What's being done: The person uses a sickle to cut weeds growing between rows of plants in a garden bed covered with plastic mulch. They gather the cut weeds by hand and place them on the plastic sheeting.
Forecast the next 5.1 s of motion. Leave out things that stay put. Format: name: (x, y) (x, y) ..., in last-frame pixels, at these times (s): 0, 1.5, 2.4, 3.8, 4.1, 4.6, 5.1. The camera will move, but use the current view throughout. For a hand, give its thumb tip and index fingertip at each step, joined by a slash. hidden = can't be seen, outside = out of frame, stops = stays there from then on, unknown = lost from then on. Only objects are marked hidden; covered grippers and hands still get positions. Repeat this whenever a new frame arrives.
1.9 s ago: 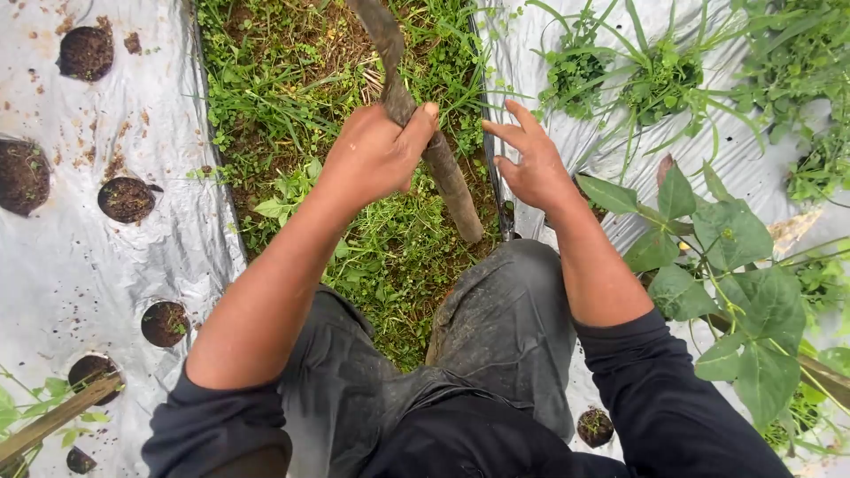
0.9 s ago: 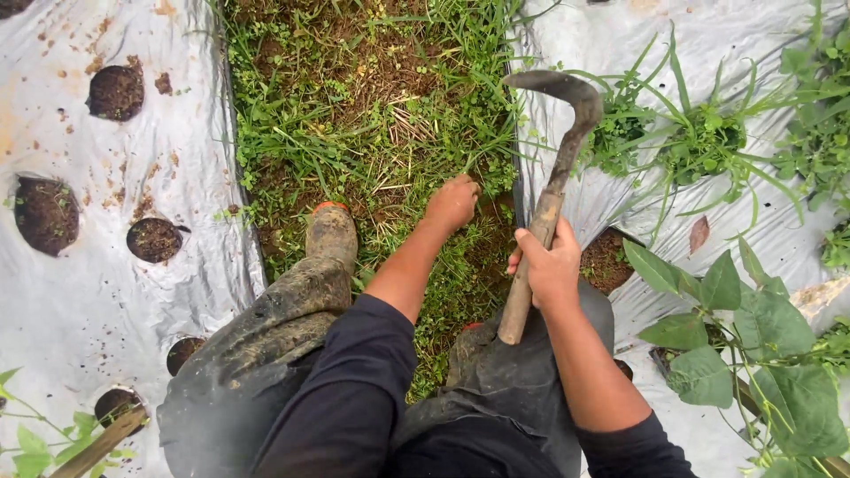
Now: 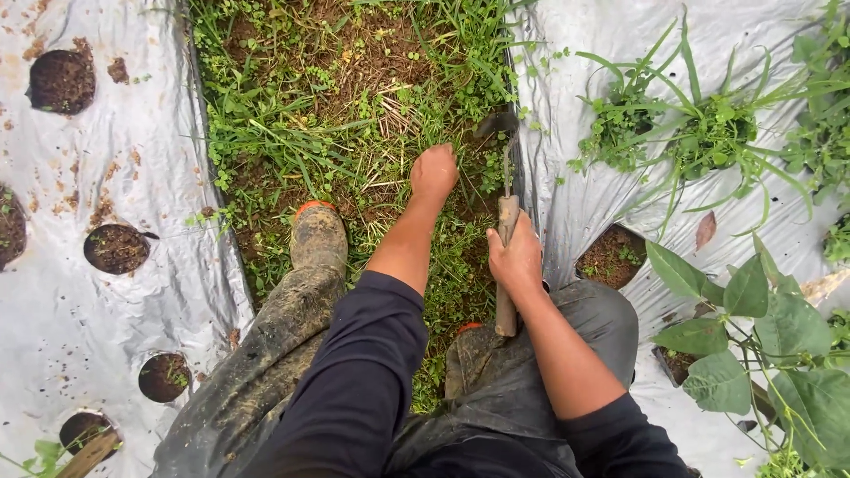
sickle with wooden handle: (509, 206) (517, 192) (529, 185) (491, 199) (488, 203) (482, 203) (476, 206)
bunch of long grass blades: (458, 143) (457, 149) (437, 155) (397, 135) (400, 133) (369, 133) (398, 139)
left hand: (452, 158)/(449, 166) (447, 167)/(447, 177) (452, 168)/(422, 144) (405, 136)/(401, 123) (401, 133)/(393, 122) (365, 122)/(368, 117) (394, 124)/(403, 135)
right hand: (489, 232)/(514, 213) (498, 218)/(520, 203) (507, 209)/(510, 212) (476, 227)/(487, 209) (480, 230)/(489, 214) (469, 232)/(486, 209) (463, 235)/(481, 208)

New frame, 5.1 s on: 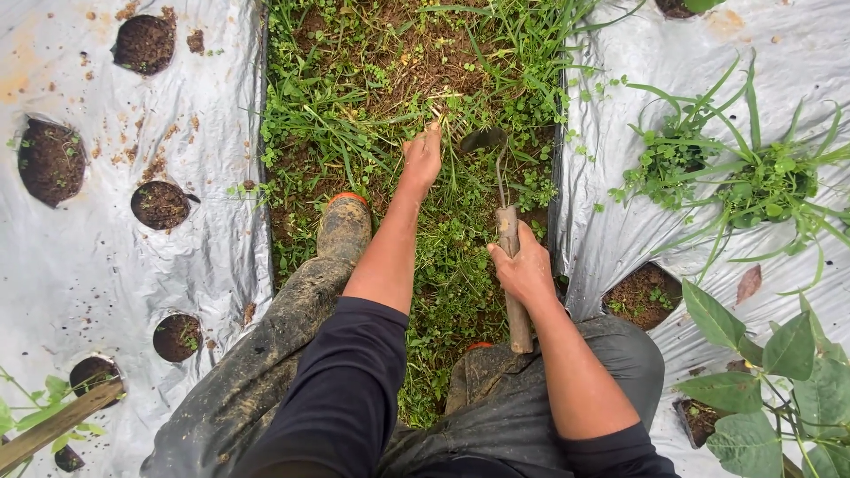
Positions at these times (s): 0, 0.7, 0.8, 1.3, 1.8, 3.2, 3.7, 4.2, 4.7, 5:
sickle with wooden handle: (506, 220) (500, 222) (499, 222) (496, 223) (499, 222) (634, 184) (625, 184) (618, 183) (617, 139) (630, 132)
bunch of long grass blades: (441, 138) (443, 148) (444, 148) (444, 148) (442, 156) (437, 137) stops
left hand: (438, 128)/(444, 142) (456, 147)/(444, 141) (464, 140)/(445, 139) (451, 140)/(433, 128) (442, 146)/(431, 136) (538, 198)/(549, 167) (460, 150)/(460, 144) (522, 209)/(532, 180) (505, 156)/(504, 143) (530, 130)/(558, 83)
right hand: (488, 247)/(511, 225) (484, 249)/(504, 223) (484, 249)/(506, 222) (480, 252)/(502, 223) (490, 250)/(503, 225) (592, 206)/(610, 191) (583, 206)/(607, 188) (580, 206)/(593, 193) (598, 160)/(601, 167) (597, 153)/(609, 159)

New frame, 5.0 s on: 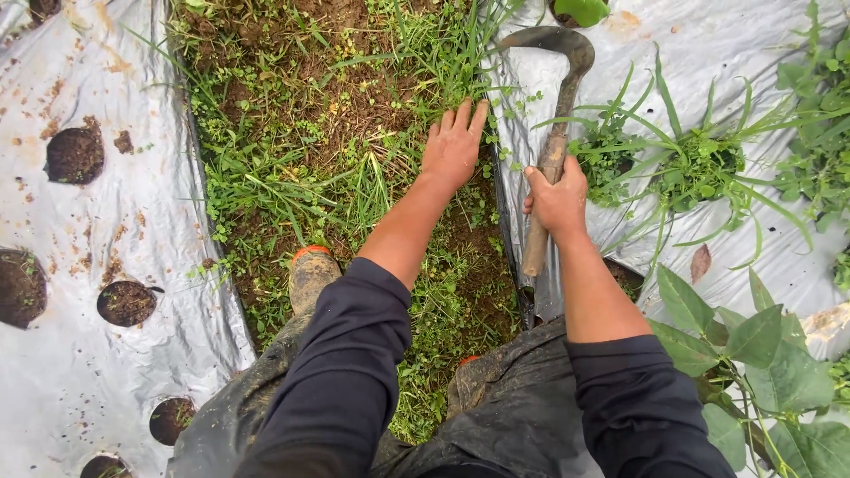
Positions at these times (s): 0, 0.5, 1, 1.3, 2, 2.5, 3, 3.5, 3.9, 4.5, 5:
sickle with wooden handle: (555, 143) (560, 139) (561, 143) (559, 143) (563, 143) (566, 140) (568, 142) (491, 161) (486, 159) (486, 162) (505, 141)
handful of leafy weeds: (467, 113) (474, 129) (396, 147) (387, 147) hidden hidden hidden hidden hidden hidden hidden
tuft of grass with pale stems: (452, 53) (452, 53) (452, 53) (452, 53) (452, 53) (452, 53) (435, 43) (435, 72) (436, 77) (433, 78) (429, 77)
left hand: (467, 152)/(482, 104) (465, 144)/(469, 126) (390, 164)/(390, 146) (376, 169)/(375, 152) (299, 195)/(319, 172) (464, 86)/(490, 78) (462, 113)/(451, 62) (435, 109)/(431, 109) (430, 103)/(424, 111) stops
right hand: (530, 168)/(542, 171) (531, 166)/(543, 169) (533, 169)/(545, 170) (532, 169)/(543, 169) (533, 168)/(546, 170) (534, 162)/(547, 166) (537, 162)/(552, 164) (468, 180)/(492, 179) (467, 179)/(496, 173) (471, 182)/(490, 178) (481, 163)/(493, 165)

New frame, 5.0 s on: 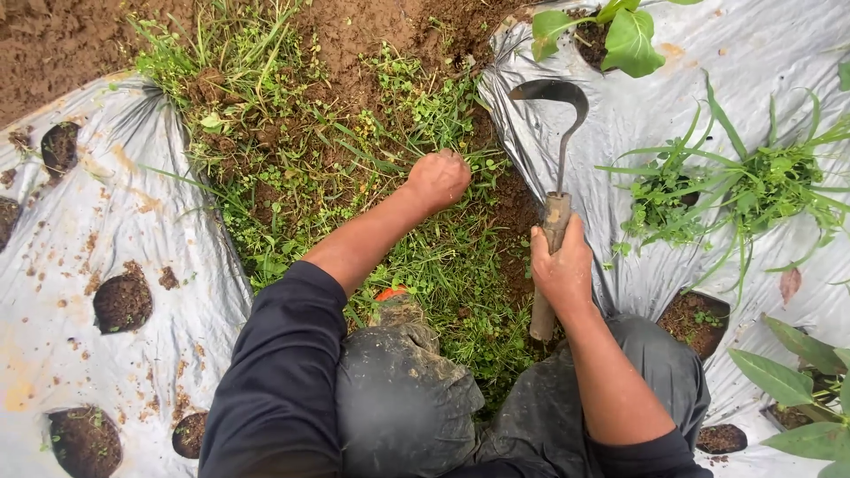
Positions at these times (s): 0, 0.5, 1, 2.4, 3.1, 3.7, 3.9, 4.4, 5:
sickle with wooden handle: (558, 203) (553, 207) (548, 227) (500, 231) (488, 240) (522, 227) (513, 233) (475, 247) (489, 240)
tuft of grass with pale stems: (452, 137) (414, 152) (402, 149) (417, 166) (403, 163) (383, 145) (389, 141) (412, 180) (408, 171)
left hand: (459, 168)/(451, 176) (403, 181)/(407, 176) (406, 172)/(403, 149) (392, 205)/(399, 190) (370, 176)/(378, 190) (376, 178)/(371, 168) (373, 157)/(372, 156) (408, 170)/(419, 174) (400, 169)/(407, 160)
right hand: (537, 231)/(549, 229) (532, 237)/(552, 226) (517, 264)/(550, 234) (491, 257)/(511, 228) (486, 267)/(498, 238) (509, 265)/(509, 240) (507, 263)/(490, 250) (472, 276)/(458, 268) (485, 266)/(469, 260)

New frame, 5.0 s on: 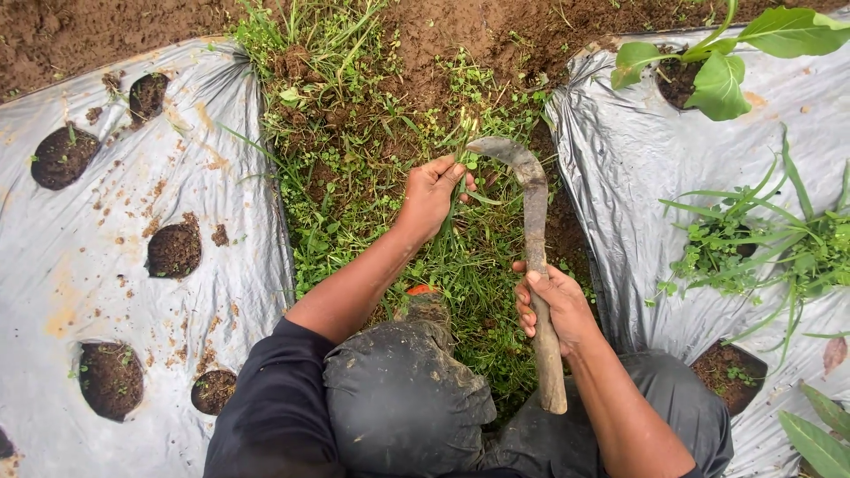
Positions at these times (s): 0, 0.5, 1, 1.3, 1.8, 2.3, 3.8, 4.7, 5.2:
sickle with wooden handle: (535, 250) (676, 278) outside outside outside outside outside outside outside
clump of small-leaved weeds: (720, 244) (720, 244) (720, 244) (733, 261) (687, 245) (741, 267) (736, 263) (629, 265) hidden
left hand: (458, 167)/(466, 159) (458, 202)/(442, 156) (675, 275)/(770, 203) (670, 279)/(772, 242) (671, 225)/(666, 230) (716, 296)/(755, 248) (712, 258)/(717, 267) (620, 300)/(645, 259) (713, 228)/(747, 222)
right hand: (528, 274)/(511, 267) (637, 305)/(635, 281) outside (816, 326)/(832, 322) (812, 319)/(827, 313) (837, 331)/outside (823, 311)/(843, 310) (825, 312)/(845, 313) (831, 316)/outside

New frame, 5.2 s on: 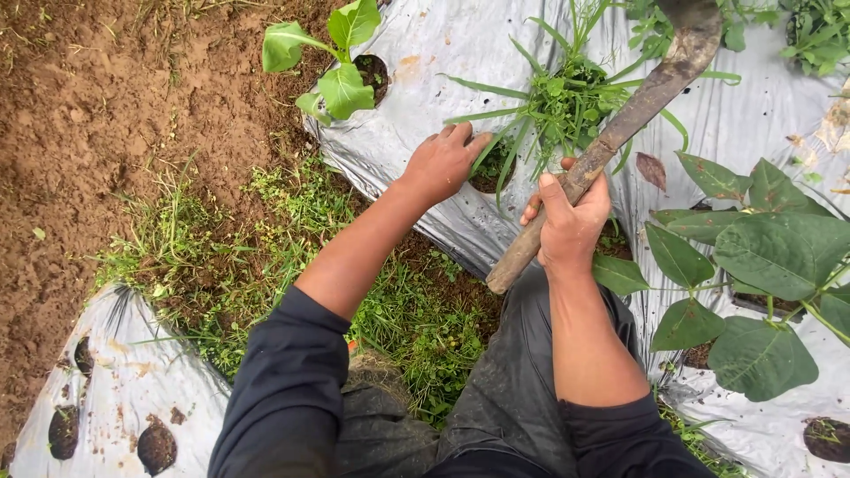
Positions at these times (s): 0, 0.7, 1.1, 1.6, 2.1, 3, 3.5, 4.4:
sickle with wooden handle: (602, 150) (600, 149) (600, 148) (601, 144) (600, 146) (602, 142) (602, 146) (674, 142)
small weed sprig with roots: (493, 162) (493, 162) (493, 166) (489, 167) (493, 165) (486, 174) (406, 254) hidden
left hand: (471, 159)/(486, 137) (467, 143)/(471, 150) (485, 159)/(484, 158) (462, 176)/(485, 164) (476, 173)/(480, 162) (492, 182)/(477, 183) (384, 257)/(388, 254) (473, 90)/(474, 60)
right hand: (547, 175)/(564, 162) (547, 177)/(561, 163) (546, 178)/(560, 164) (545, 175)/(560, 162) (545, 178)/(559, 163) (544, 174)/(558, 159) (545, 176)/(562, 161) (620, 152)/(637, 147)

